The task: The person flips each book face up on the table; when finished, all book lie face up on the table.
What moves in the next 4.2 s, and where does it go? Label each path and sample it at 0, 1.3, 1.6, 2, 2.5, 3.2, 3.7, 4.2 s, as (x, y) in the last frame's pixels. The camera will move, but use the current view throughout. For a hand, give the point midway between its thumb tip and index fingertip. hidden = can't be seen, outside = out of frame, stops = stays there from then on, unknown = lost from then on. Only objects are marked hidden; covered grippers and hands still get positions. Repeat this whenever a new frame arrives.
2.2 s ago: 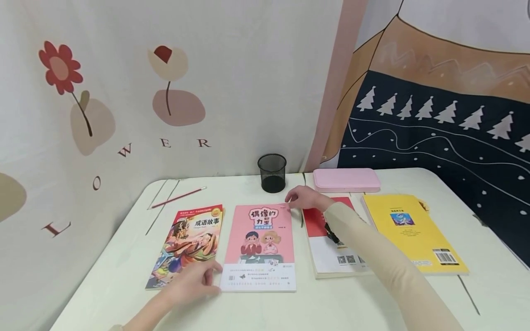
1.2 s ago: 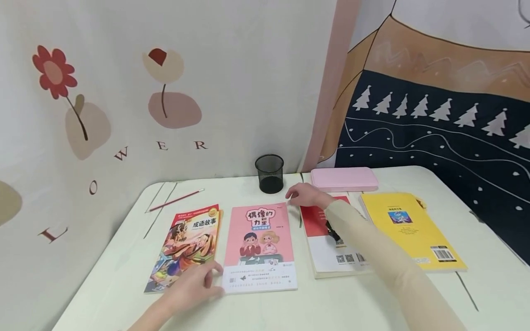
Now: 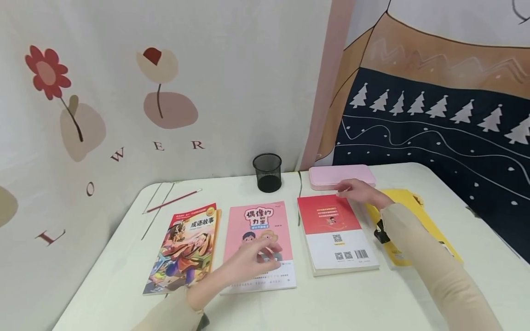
left hand: (275, 258) (301, 254) (305, 257) (305, 260) (305, 260) (302, 259) (309, 262) (313, 259)
right hand: (329, 193) (332, 198) (333, 198) (333, 197) (335, 197) (340, 190) stops

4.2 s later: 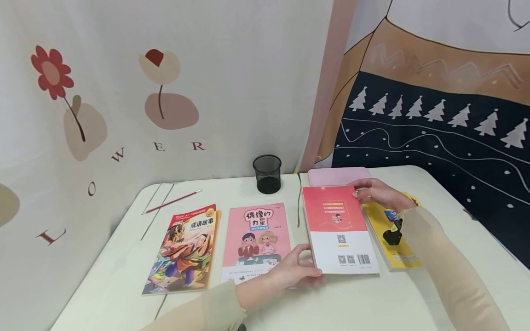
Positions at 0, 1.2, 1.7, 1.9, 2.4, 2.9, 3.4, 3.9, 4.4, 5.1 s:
red and white book: (340, 228) (351, 225) (355, 222) (355, 218) (354, 216) (354, 217) (356, 213) (353, 217) (350, 219) (338, 216)
left hand: (312, 260) (315, 250) (317, 250) (316, 248) (316, 246) (311, 241) (316, 245) (324, 260) stops
right hand: (342, 190) (358, 188) (361, 181) (361, 178) unknown

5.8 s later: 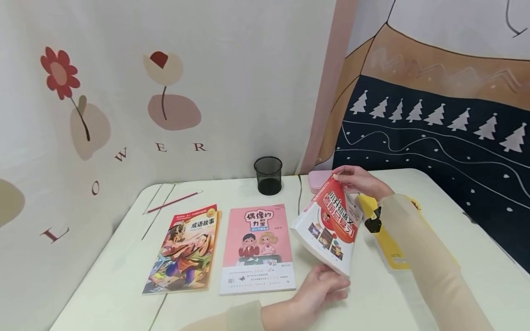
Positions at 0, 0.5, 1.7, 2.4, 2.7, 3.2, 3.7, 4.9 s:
red and white book: (328, 224) (327, 229) (330, 233) (330, 233) (330, 233) (330, 233) (330, 233) (332, 236)
left hand: (334, 275) (339, 282) (348, 288) (331, 276) (312, 252) (293, 245) (293, 249) (302, 264)
right hand: (327, 175) (316, 180) (304, 194) (323, 196) (338, 198) (348, 204) (346, 206) (335, 202)

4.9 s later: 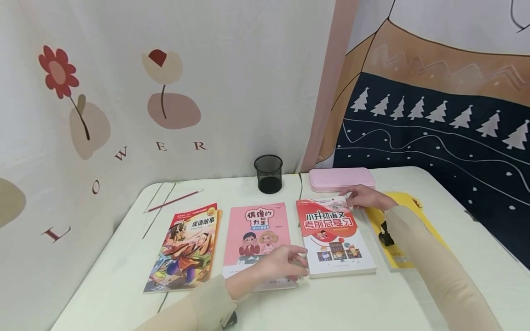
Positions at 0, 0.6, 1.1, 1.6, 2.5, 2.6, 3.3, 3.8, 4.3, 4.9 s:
left hand: (303, 263) (303, 262) (308, 248) (331, 241) (362, 247) (364, 247) (381, 260) (387, 265) (394, 268) (400, 273)
right hand: (336, 200) (336, 201) (352, 193) (381, 193) (400, 198) stops

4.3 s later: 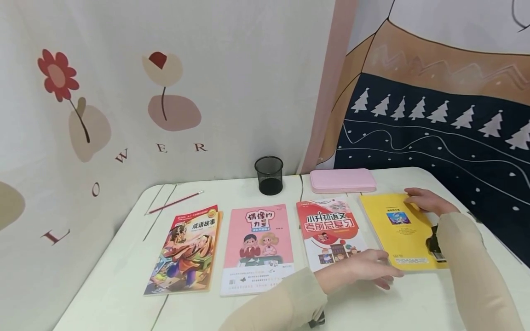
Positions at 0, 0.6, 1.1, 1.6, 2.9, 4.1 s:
left hand: (395, 270) (402, 276) (405, 278) (404, 279) (396, 262) (390, 255)
right hand: (399, 197) (399, 197) (400, 196) (403, 191) (418, 182) (414, 184)

